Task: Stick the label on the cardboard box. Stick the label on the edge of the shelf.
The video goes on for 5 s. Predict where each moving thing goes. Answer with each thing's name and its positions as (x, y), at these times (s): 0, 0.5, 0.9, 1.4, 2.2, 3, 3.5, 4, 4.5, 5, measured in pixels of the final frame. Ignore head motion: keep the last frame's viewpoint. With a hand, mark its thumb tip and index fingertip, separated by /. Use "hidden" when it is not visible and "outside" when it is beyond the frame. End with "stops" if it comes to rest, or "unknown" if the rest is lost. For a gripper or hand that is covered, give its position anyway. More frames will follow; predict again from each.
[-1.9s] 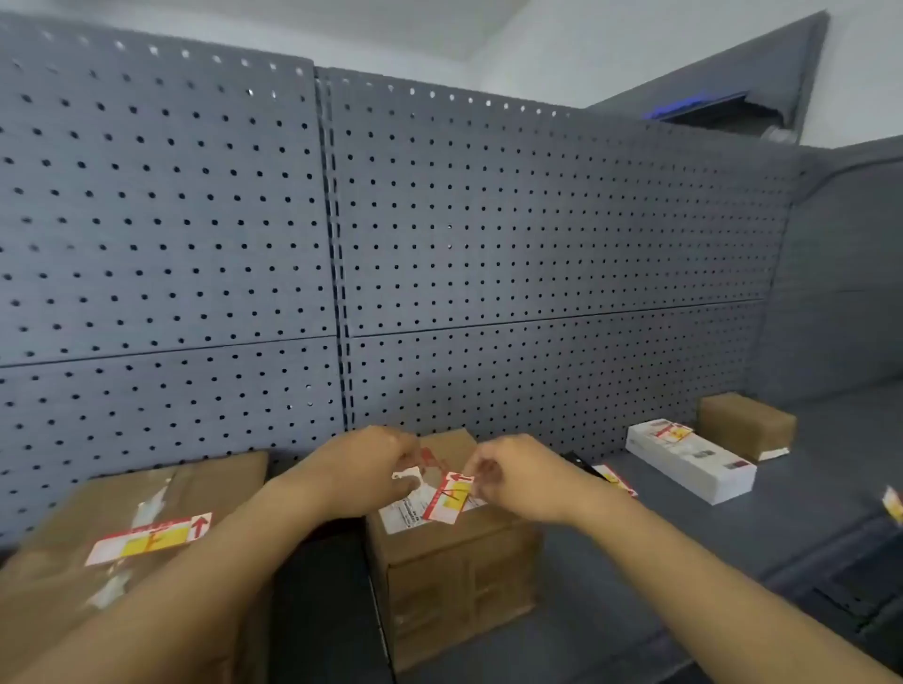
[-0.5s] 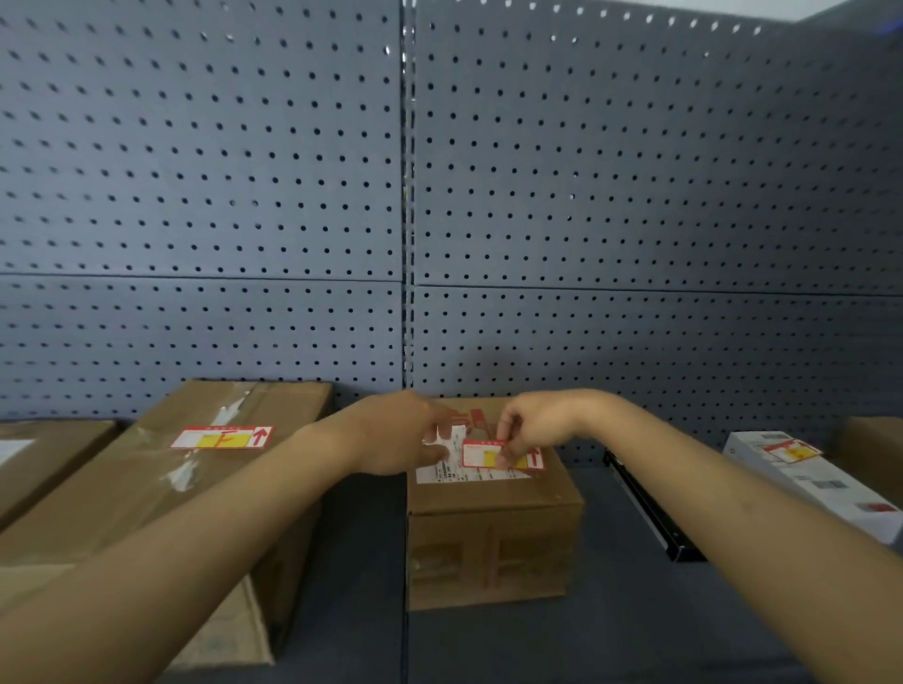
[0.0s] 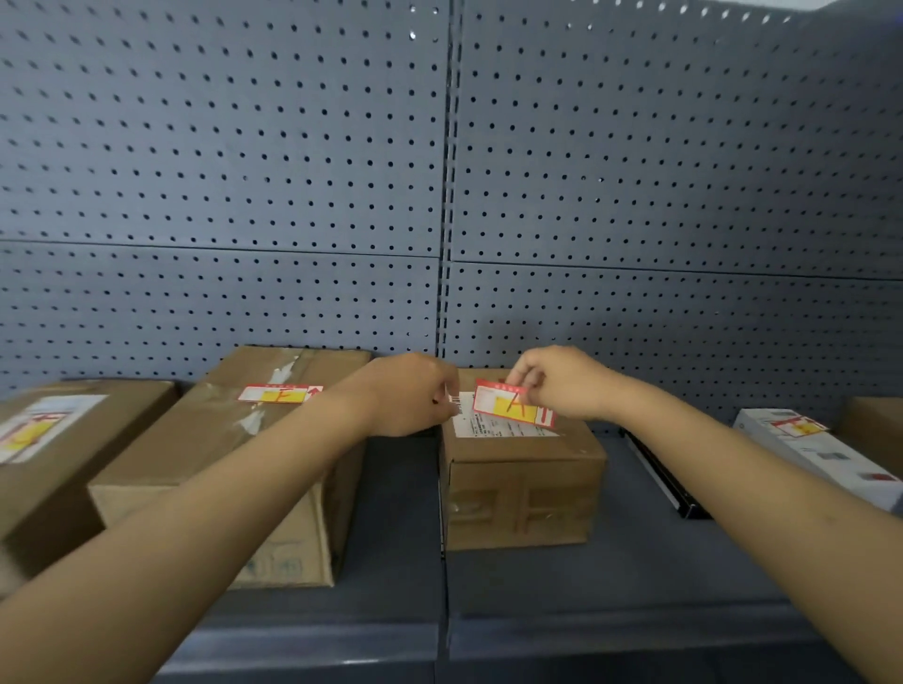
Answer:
red and yellow label marked A: (514, 406) (328, 392) (44, 422) outside outside outside outside outside stops
left hand: (459, 404)/(456, 395) (253, 404)/(260, 397) outside/(8, 438) outside outside outside outside outside outside outside
right hand: (525, 394)/(509, 391) (344, 386)/(331, 375) (69, 417)/(37, 407) outside outside outside outside outside outside outside

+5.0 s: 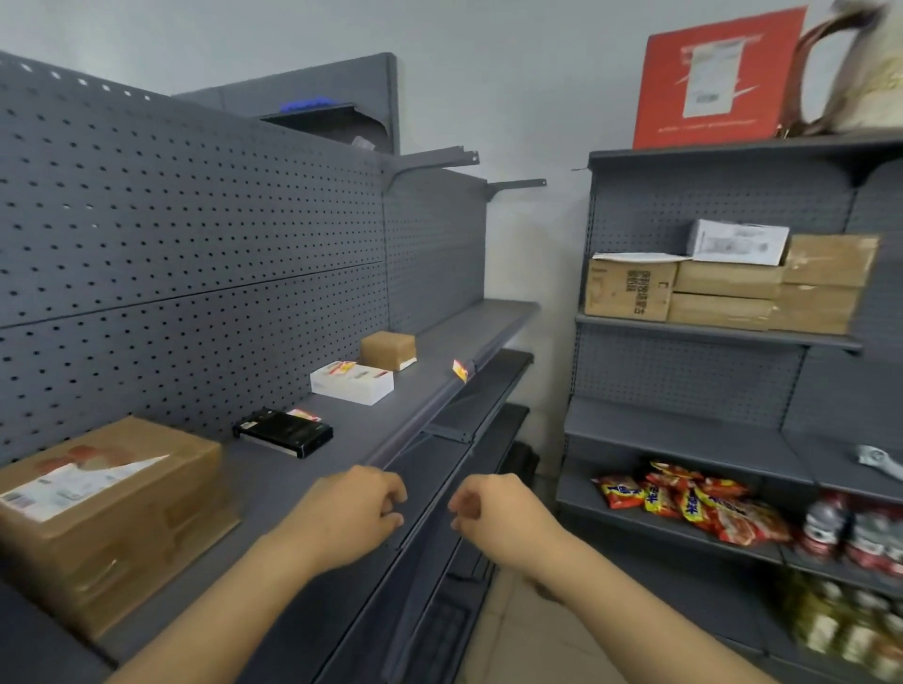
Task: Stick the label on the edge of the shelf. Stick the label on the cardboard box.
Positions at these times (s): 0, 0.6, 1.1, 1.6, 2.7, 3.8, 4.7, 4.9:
red and yellow label marked B: (460, 371) (460, 371) (460, 371) (460, 371) (439, 353) outside outside outside
left hand: (405, 511)/(410, 493) (447, 411)/(448, 406) (471, 368)/(469, 366) (454, 353)/(449, 352) (426, 358)/(416, 353) outside outside outside
right hand: (457, 515)/(450, 508) (476, 415)/(472, 414) (497, 372)/(492, 373) (483, 354)/(478, 357) (435, 347)/(434, 350) outside outside outside

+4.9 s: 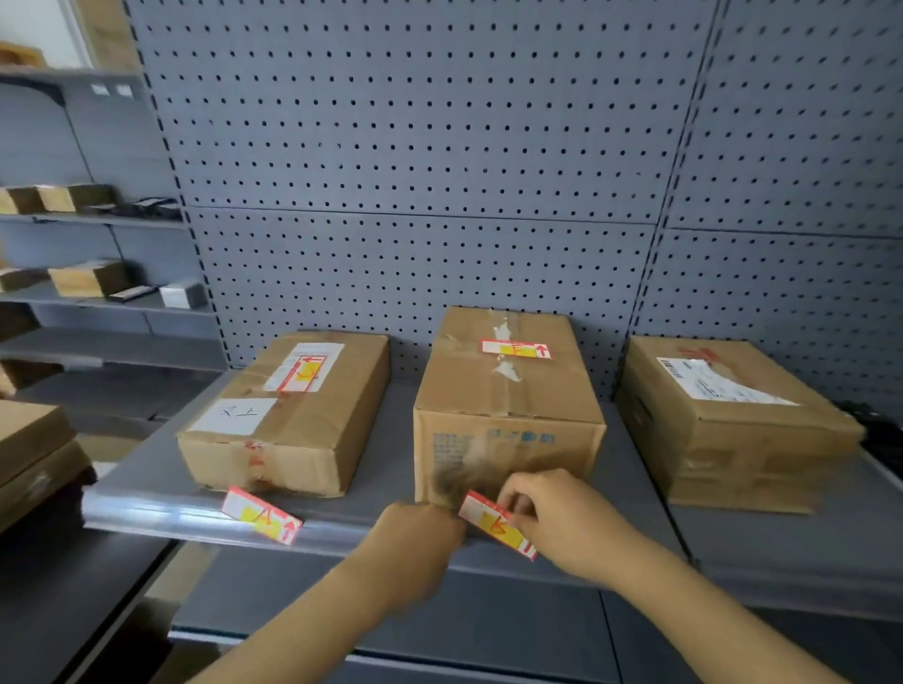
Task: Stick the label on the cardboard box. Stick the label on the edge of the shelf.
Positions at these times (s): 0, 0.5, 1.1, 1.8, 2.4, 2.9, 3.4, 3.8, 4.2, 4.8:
red and yellow label marked B: (498, 525) (482, 516) (491, 546) stops
red and yellow label marked C: (302, 374) (302, 374) (302, 374) (302, 374) (302, 374) (296, 375) (297, 371) (287, 370) (333, 373) (768, 622)
left hand: (432, 533)/(446, 526) (441, 533)/(454, 524) (443, 532)/(455, 529) (309, 455)/(328, 434) (196, 356)/(224, 352) (223, 333)/(245, 333) (233, 341)/(245, 343) (240, 355)/(261, 348) (299, 370)/(314, 359) (670, 557)/(669, 529)
right hand: (513, 510)/(499, 512) (494, 507)/(480, 507) (493, 525)/(482, 523) (377, 484)/(361, 486) (304, 361)/(278, 359) (302, 365)/(291, 362) (296, 370)/(294, 355) (293, 353)/(284, 347) (348, 360)/(336, 357) (821, 629)/(771, 587)

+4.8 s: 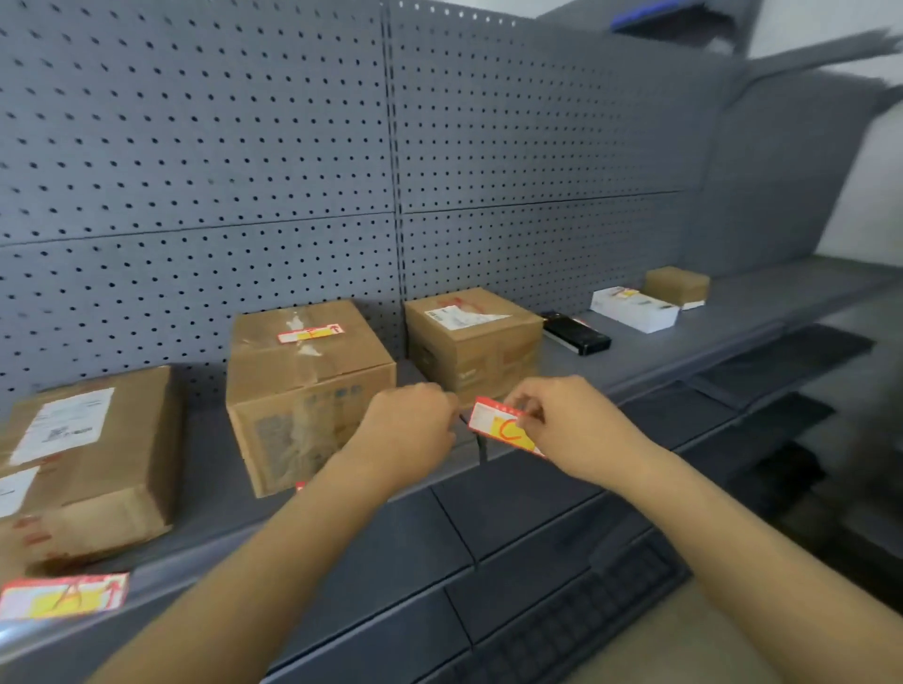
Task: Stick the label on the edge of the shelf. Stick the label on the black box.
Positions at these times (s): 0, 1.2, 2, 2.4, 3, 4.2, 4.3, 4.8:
red and yellow label marked C: (506, 427) (616, 393) (562, 398) (556, 409) (575, 401) stops
left hand: (454, 421)/(451, 408) (556, 420)/(554, 414) (549, 429)/(554, 428) (549, 430)/(555, 416) (573, 392)/(568, 392) (579, 312)/(570, 309) (572, 309)/(563, 307) (557, 300)/(552, 300)
right hand: (526, 416)/(503, 409) (621, 384)/(607, 385) (570, 395)/(561, 394) (557, 404)/(549, 404) (586, 382)/(572, 377) (614, 309)/(604, 311) (605, 311)/(596, 312) (579, 329)/(585, 329)

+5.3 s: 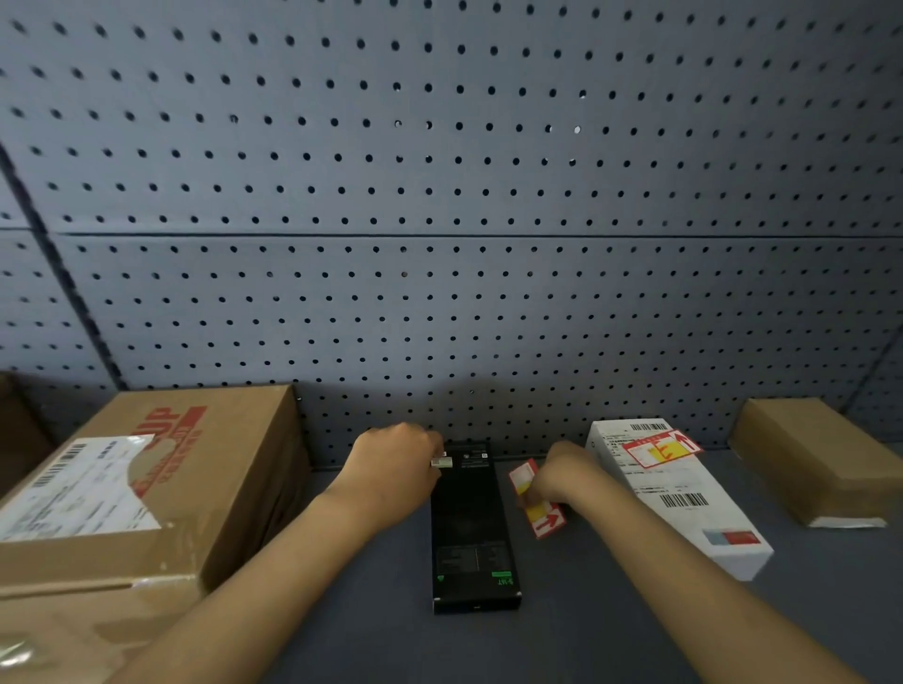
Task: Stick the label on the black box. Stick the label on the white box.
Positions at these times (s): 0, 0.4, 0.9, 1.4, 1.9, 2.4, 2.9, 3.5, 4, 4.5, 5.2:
red and yellow label marked D: (536, 498) (553, 510) (594, 591) outside outside outside outside outside stops
left hand: (437, 456)/(441, 445) (441, 482)/(446, 466) (471, 622)/(477, 586) outside outside outside outside outside (662, 557)/(663, 543) (621, 444)/(623, 448) (616, 421)/(617, 417)
right hand: (517, 501)/(550, 480) (569, 504)/(561, 510) (618, 582)/(581, 563) outside outside outside outside outside (746, 586)/(709, 553) (696, 456)/(672, 436) (655, 450)/(653, 437)

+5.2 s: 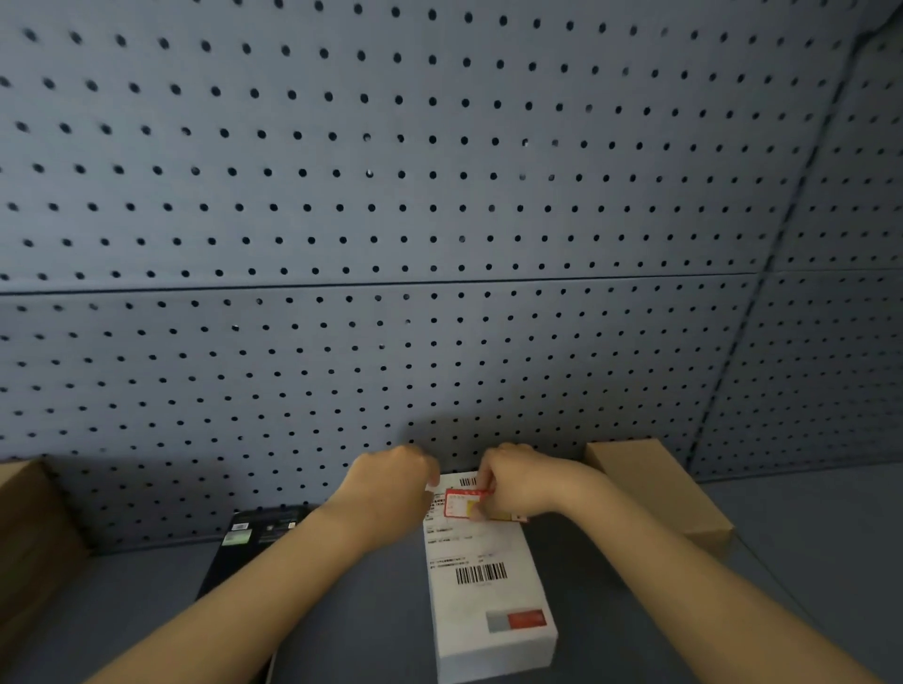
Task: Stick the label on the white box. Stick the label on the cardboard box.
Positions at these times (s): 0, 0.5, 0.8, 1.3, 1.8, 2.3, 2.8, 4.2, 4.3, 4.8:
red and yellow label marked E: (477, 505) (489, 514) (500, 542) outside outside outside outside outside hidden hidden
left hand: (427, 480)/(437, 473) (427, 491)/(430, 489) (424, 530)/(431, 525) outside outside outside outside outside outside unknown
right hand: (469, 511)/(479, 492) (489, 498)/(475, 490) (507, 523)/(486, 516) outside outside outside outside outside outside outside

